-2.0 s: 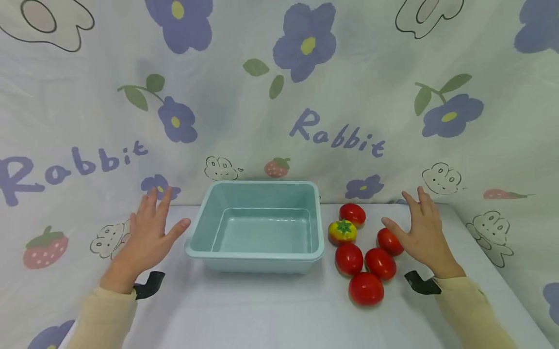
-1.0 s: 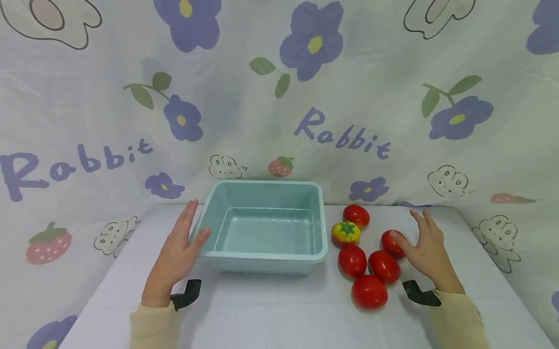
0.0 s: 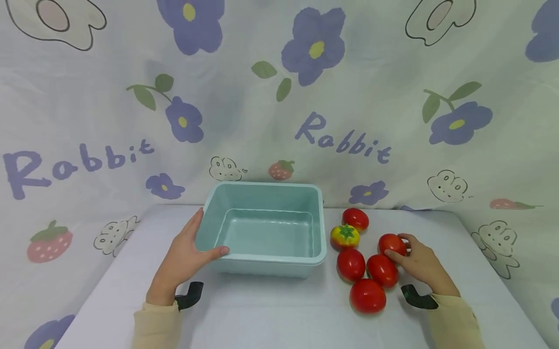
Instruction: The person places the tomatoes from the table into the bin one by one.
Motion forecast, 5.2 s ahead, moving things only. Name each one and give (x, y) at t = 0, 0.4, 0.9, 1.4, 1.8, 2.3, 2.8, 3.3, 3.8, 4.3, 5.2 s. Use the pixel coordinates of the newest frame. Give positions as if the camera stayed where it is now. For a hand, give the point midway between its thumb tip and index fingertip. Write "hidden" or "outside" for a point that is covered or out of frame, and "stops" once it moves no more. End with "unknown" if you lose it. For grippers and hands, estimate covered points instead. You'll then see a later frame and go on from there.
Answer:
red tomato with yellow top: (392, 247) (392, 243) (390, 232) (380, 228) (370, 222) (360, 216) (347, 213) (325, 217) (310, 225) (274, 251) (274, 251)
right hand: (386, 248) (386, 243) (384, 231) (372, 227) (364, 221) (354, 215) (339, 212) (318, 218) (302, 227) (303, 228) (332, 213)

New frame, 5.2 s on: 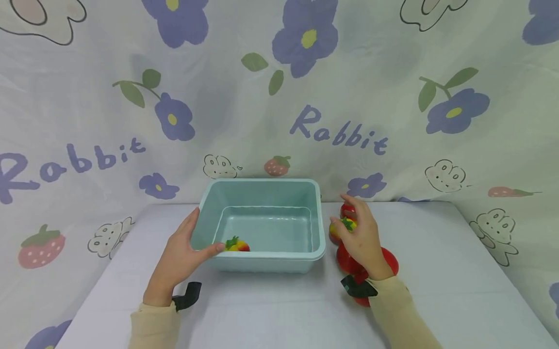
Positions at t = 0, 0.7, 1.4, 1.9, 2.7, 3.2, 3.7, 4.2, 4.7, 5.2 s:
red tomato with yellow top: (341, 230) (341, 230) (341, 230) (341, 227) (338, 227) (336, 229) (336, 225) (333, 225) (329, 223) (326, 219)
right hand: (329, 208) (336, 208) (337, 218) (336, 225) (334, 230) (332, 230) (334, 225) (336, 220) (339, 214) (343, 206)

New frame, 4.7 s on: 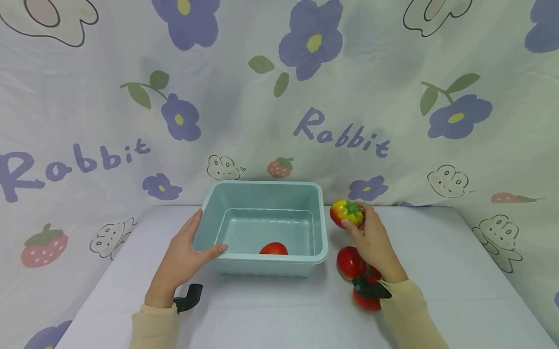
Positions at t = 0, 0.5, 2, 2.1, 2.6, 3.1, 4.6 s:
red tomato with yellow top: (347, 213) (348, 206) (319, 214) (316, 215) (303, 225) (302, 228) (280, 228)
right hand: (342, 214) (346, 206) (313, 217) (310, 219) (297, 230) (295, 231) (339, 210)

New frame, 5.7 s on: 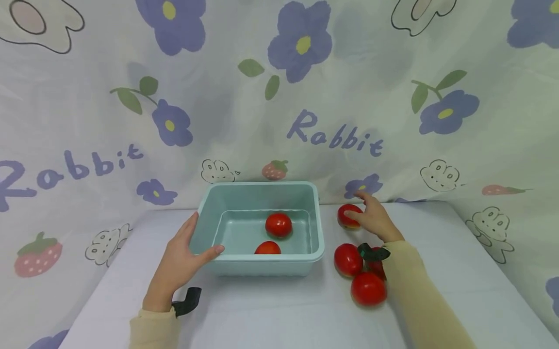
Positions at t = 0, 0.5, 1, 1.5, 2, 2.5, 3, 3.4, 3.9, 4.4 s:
red tomato: (350, 216) (349, 216) (349, 216) (349, 207) (340, 201) (320, 203) (295, 213) (292, 215) (294, 240) (294, 240)
right hand: (342, 204) (342, 210) (342, 212) (342, 204) (336, 198) (314, 199) (285, 215) (280, 219) (280, 221) (285, 217)

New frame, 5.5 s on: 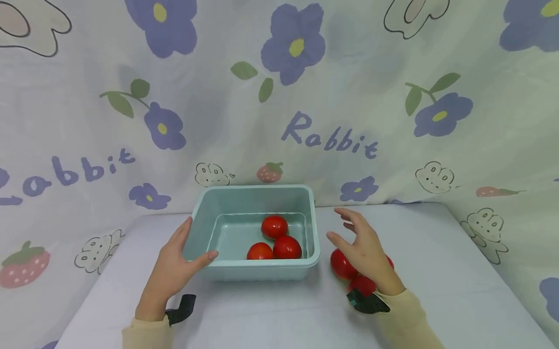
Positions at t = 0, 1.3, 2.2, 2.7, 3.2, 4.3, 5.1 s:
red tomato: (342, 265) (344, 261) (341, 257) (340, 248) (339, 240) (341, 225) (323, 224)
right hand: (323, 223) (327, 257) (329, 260) (327, 250) (325, 241) (329, 227) (316, 228)

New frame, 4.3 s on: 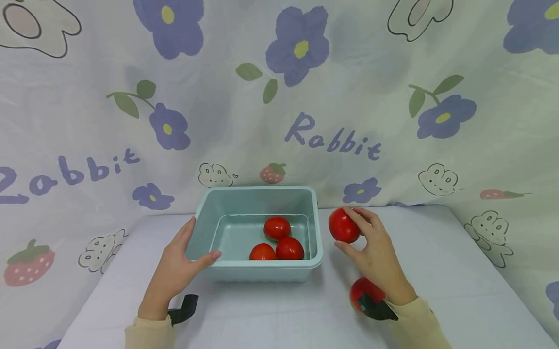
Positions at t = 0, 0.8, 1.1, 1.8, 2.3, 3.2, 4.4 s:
red tomato: (344, 226) (327, 225) (319, 228) (302, 238) (295, 252) stops
right hand: (332, 228) (319, 229) (311, 232) (295, 242) (296, 244) (322, 231) (366, 245)

